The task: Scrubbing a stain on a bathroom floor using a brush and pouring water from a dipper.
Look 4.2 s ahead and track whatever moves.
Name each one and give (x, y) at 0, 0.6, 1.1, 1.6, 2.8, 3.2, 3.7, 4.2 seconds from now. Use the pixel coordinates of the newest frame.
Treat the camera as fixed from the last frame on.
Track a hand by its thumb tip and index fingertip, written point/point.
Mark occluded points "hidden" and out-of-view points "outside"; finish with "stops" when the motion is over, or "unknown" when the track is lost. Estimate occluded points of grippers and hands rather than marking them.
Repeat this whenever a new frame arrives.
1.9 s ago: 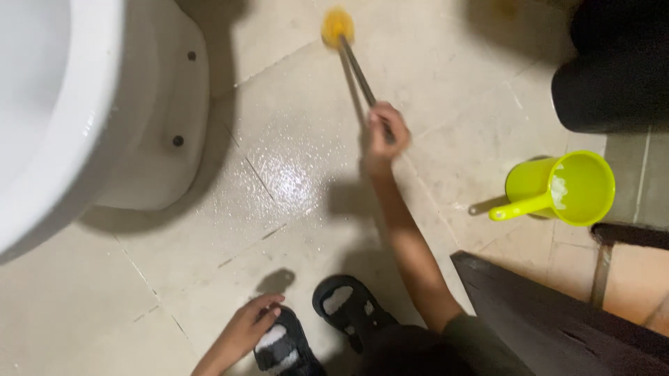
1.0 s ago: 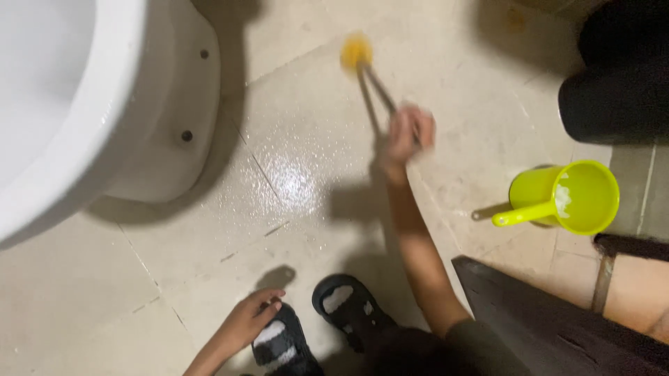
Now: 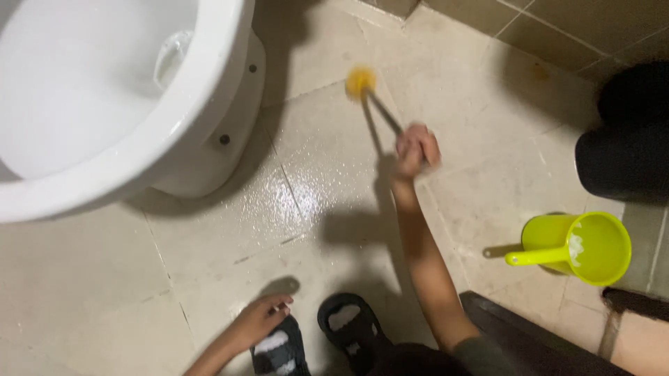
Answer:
yellow toilet brush with metal handle: (383, 111) (374, 112) (355, 79) (349, 118) (302, 100) (292, 124) (299, 199) (298, 167)
left hand: (287, 307)/(289, 298) (286, 310)/(288, 302) (288, 313)/(289, 304) (289, 315)/(290, 307) (294, 314)/(296, 308) (294, 314)/(296, 309) (299, 317)/(302, 307) (326, 320)/(330, 316)
right hand: (409, 126)/(402, 128) (393, 130)/(384, 133) (388, 129)/(380, 131) (361, 139)/(354, 145) (346, 157)/(344, 163) (323, 177)/(320, 192) (323, 238)/(325, 248) (315, 215)/(306, 224)

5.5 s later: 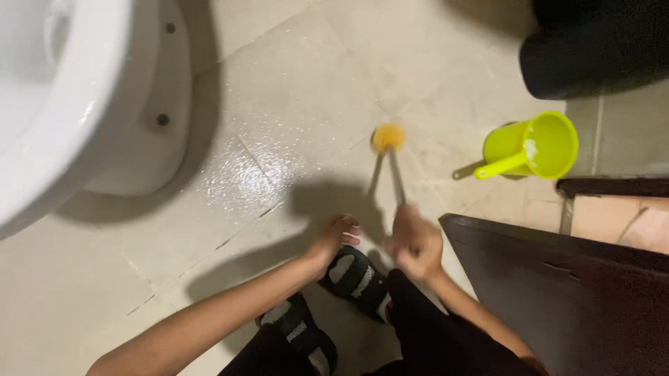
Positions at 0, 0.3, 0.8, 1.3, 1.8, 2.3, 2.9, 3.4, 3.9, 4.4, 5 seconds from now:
yellow toilet brush with metal handle: (397, 178) (421, 145) (401, 156) (319, 127) (296, 110) (277, 82) (322, 160) (304, 163) (235, 136) (261, 146) (293, 156)
left hand: (345, 221)/(356, 226) (358, 225)/(368, 231) (352, 221)/(365, 233) (296, 181)/(297, 187) (272, 161)/(261, 166) (279, 145)/(271, 156) (283, 197)/(273, 199) (264, 207)/(254, 206) (232, 202)/(219, 206) (246, 202)/(235, 207) (249, 205)/(245, 208)
right hand: (405, 220)/(399, 228) (438, 210)/(427, 215) (396, 220)/(390, 219) (369, 251)/(358, 236) (370, 238)/(362, 236) (367, 236)/(358, 234) (362, 233)/(353, 232) (351, 230)/(342, 230) (361, 244)/(361, 245) (365, 243)/(364, 242) (348, 129)/(343, 108)

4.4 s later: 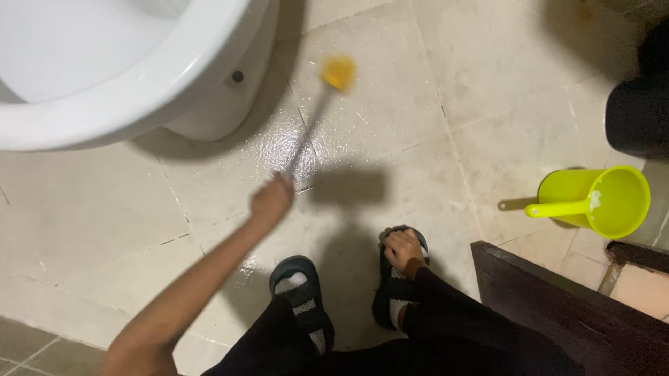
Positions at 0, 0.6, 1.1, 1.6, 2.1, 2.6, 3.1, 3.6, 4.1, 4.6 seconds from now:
yellow toilet brush with metal handle: (314, 122) (341, 140) (266, 133) (309, 151) (324, 183) (251, 177) (273, 167) (305, 189) (290, 181) (229, 215)
left hand: (287, 173)/(274, 175) (288, 176)/(283, 178) (256, 194)/(247, 197) (278, 208)/(272, 203) (276, 217)/(267, 215) (228, 234)/(220, 234) (245, 222)/(233, 221) (263, 229)/(254, 225) (267, 237)/(260, 239) (257, 273)/(252, 272)
right hand: (389, 243)/(388, 242) (406, 126)/(406, 104) (406, 145)/(405, 146) (411, 150)/(413, 145) (417, 130)/(416, 122) (389, 158)/(388, 152) (399, 169)/(398, 158) (398, 165)/(402, 156) (410, 152)/(404, 134) (371, 151)/(371, 141)

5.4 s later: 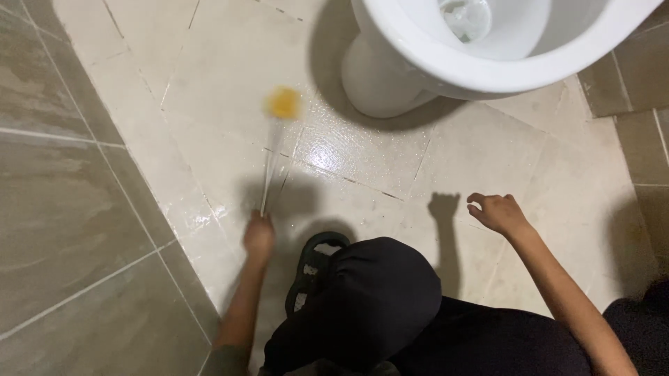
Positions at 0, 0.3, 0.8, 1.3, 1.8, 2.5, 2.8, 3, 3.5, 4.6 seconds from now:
yellow toilet brush with metal handle: (273, 155) (275, 182) (235, 176) (276, 180) (186, 179) (172, 150) (196, 122) (227, 112) (271, 117) (277, 63)
left hand: (274, 219)/(268, 221) (255, 233)/(241, 229) (235, 235)/(220, 231) (242, 231)/(233, 230) (224, 238)/(213, 238) (229, 208)/(221, 210) (218, 183)/(214, 191) (240, 173)/(233, 179) (221, 148)/(222, 157) (249, 103)/(240, 108)
right hand: (469, 208)/(470, 202) (465, 208)/(467, 203) (469, 207)/(471, 202) (459, 211)/(461, 205) (459, 207)/(460, 201) (455, 207)/(455, 202) (456, 205)/(457, 201) (454, 210)/(456, 205) (453, 214)/(455, 210) (451, 221)/(450, 214)

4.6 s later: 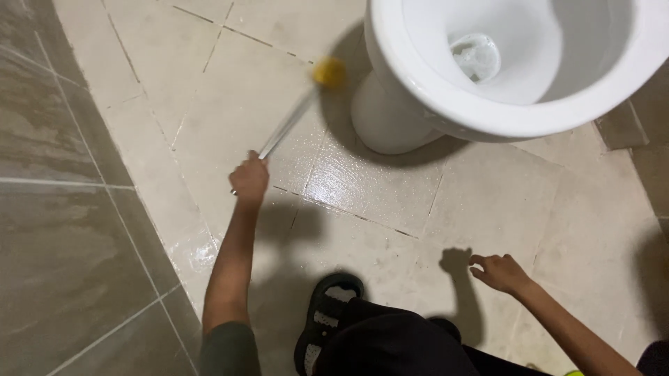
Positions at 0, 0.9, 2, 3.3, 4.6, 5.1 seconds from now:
yellow toilet brush with metal handle: (293, 117) (279, 172) (355, 220) (390, 201) (422, 193) (425, 218)
left hand: (265, 158)/(255, 162) (269, 230)/(264, 234) (329, 274)/(320, 271) (361, 246)/(349, 242) (384, 236)/(372, 233) (384, 256)/(372, 246)
right hand: (473, 272)/(472, 263) (474, 274)/(476, 266) (472, 276)/(472, 267) (468, 270)/(466, 263) (466, 271)/(456, 253) (467, 273)/(464, 264)

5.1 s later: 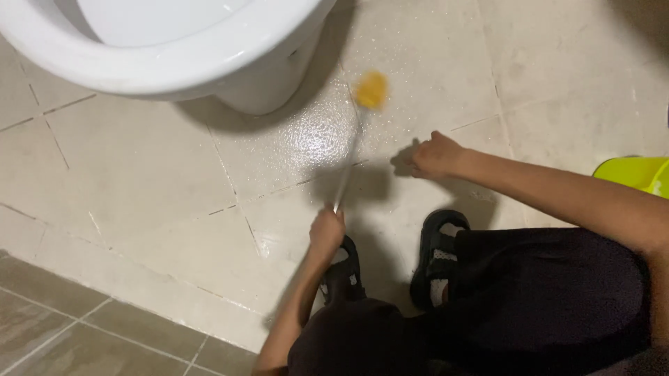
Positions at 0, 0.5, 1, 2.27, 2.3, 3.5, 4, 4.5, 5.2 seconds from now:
yellow toilet brush with metal handle: (353, 147) (326, 161) (344, 151) (280, 194) (266, 198) (278, 213) (281, 185) (321, 188) (230, 209)
left hand: (337, 209)/(325, 205) (307, 211)/(299, 213) (328, 208)/(321, 212) (293, 257)/(286, 256) (293, 257)/(290, 256) (284, 274)/(282, 271) (304, 245)/(304, 250) (312, 251)/(306, 255) (270, 253)/(279, 260)
right hand: (417, 173)/(413, 164) (413, 176)/(405, 160) (410, 178)/(399, 160) (417, 169)/(416, 161) stops

